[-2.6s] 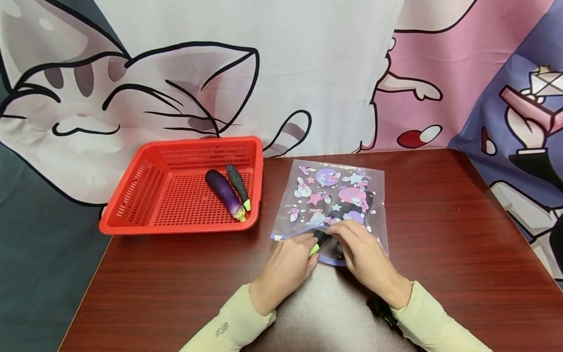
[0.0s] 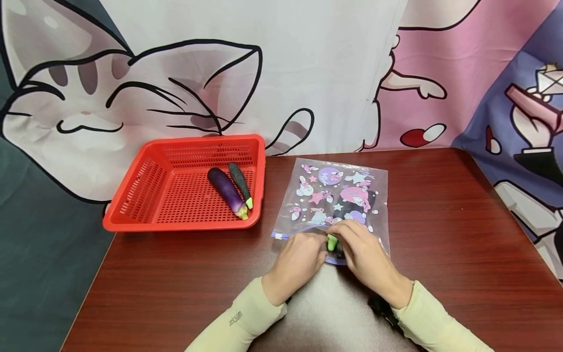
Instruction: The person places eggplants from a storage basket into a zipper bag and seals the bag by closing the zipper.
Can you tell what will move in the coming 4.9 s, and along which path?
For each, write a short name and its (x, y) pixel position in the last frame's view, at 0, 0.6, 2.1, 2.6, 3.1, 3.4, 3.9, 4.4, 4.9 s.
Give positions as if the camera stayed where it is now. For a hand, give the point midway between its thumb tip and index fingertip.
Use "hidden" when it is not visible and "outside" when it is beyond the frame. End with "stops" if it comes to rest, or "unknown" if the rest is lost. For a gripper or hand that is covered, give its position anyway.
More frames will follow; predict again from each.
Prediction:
left hand: (322, 253) (311, 237) (221, 170) (211, 170) (210, 175) (213, 178) (216, 177) (218, 182) (212, 181)

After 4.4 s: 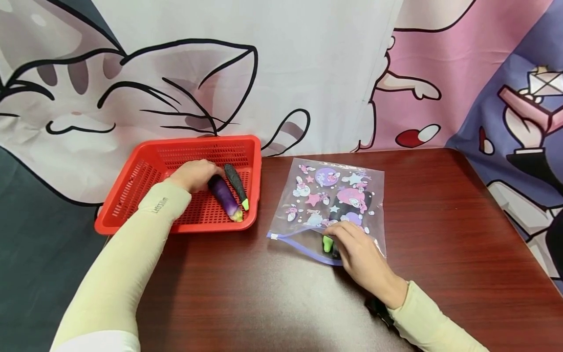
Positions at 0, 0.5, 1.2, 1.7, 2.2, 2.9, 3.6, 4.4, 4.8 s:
purple eggplant: (223, 195) (218, 192) (211, 186) (208, 185) (214, 186) (227, 200) (235, 221) (257, 250) (265, 253)
left hand: (213, 184) (207, 182) (195, 182) (189, 182) (192, 187) (202, 208) (209, 232) (228, 264) (235, 273)

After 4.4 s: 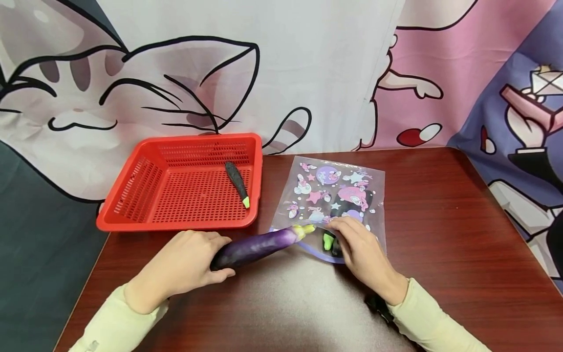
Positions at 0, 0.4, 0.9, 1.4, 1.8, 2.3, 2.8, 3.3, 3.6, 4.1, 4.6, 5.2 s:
purple eggplant: (258, 247) (265, 251) (274, 258) (287, 256) (295, 254) (306, 245) (311, 238) (317, 231) (318, 228) (321, 224) (325, 220) (328, 212)
dark cucumber with green tip: (336, 221) (336, 221) (336, 221) (336, 221) (336, 221) (336, 221) (336, 221) (340, 216) (341, 214) (343, 212) (347, 210) (353, 208)
left hand: (228, 262) (236, 270) (246, 281) (258, 286) (271, 286) (289, 278) (299, 268) (306, 259) (308, 255) (310, 247) (315, 239) (319, 236)

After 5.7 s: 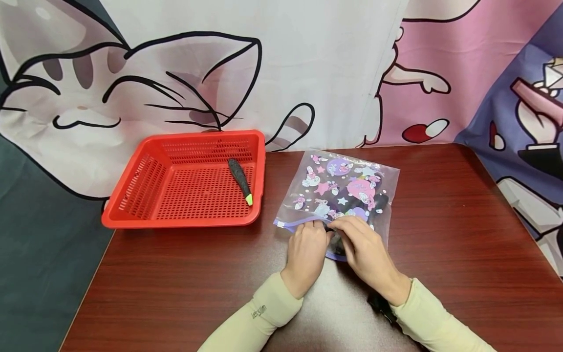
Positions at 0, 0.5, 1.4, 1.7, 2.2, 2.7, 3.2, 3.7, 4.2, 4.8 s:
left hand: (327, 232) (328, 233) (324, 233) (313, 223) (275, 182) (243, 156) (234, 161) (235, 167) (236, 170) (233, 171)

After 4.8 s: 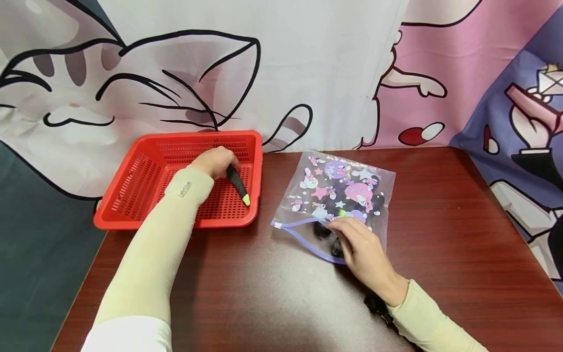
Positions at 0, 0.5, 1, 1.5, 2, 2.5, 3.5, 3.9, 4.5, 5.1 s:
dark cucumber with green tip: (237, 181) (232, 183) (224, 183) (215, 182) (214, 180) (218, 179) (227, 193) (237, 206) (257, 226) (274, 242)
left hand: (230, 172) (219, 177) (210, 181) (201, 181) (196, 179) (199, 181) (206, 198) (218, 214) (235, 235) (250, 256)

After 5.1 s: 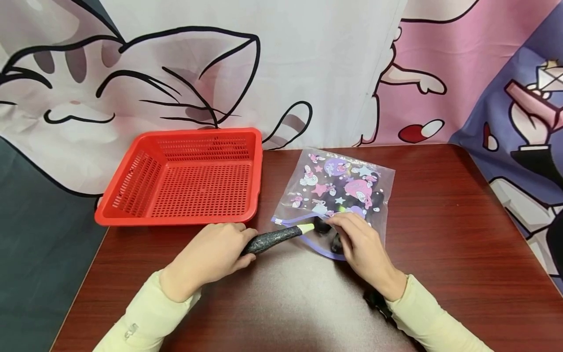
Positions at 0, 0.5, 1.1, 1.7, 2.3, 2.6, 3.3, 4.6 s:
dark cucumber with green tip: (274, 238) (284, 245) (292, 241) (299, 237) (304, 231) (306, 226) (313, 220) (316, 206)
left hand: (250, 252) (261, 263) (273, 266) (285, 265) (299, 257) (303, 246) (310, 235) (318, 242)

